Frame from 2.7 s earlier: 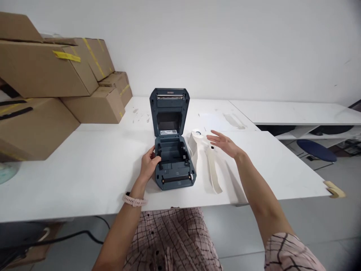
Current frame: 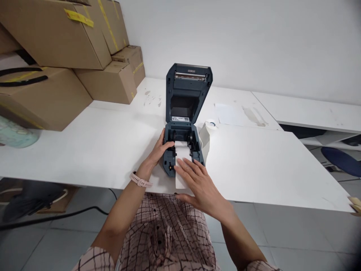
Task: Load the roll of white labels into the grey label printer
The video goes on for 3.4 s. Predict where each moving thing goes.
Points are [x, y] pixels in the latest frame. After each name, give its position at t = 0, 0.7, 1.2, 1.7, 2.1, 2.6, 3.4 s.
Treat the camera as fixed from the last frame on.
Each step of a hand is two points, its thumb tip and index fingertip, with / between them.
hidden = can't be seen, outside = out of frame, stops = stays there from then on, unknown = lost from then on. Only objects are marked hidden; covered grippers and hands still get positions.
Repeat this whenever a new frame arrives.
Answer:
grey label printer with hinged lid: [183, 133] [185, 132] [183, 148] [185, 146] [186, 147] [186, 145] [190, 138]
small white label roll with trailing strip: [182, 153] [186, 182] [186, 182] [186, 182] [187, 182] [188, 174] [189, 156]
right hand: [178, 198]/[172, 170] [231, 68]/[203, 72] [198, 154]/[192, 142] [198, 157]/[200, 140] [198, 157]/[196, 145] [180, 164]/[182, 153] [209, 152]/[230, 120]

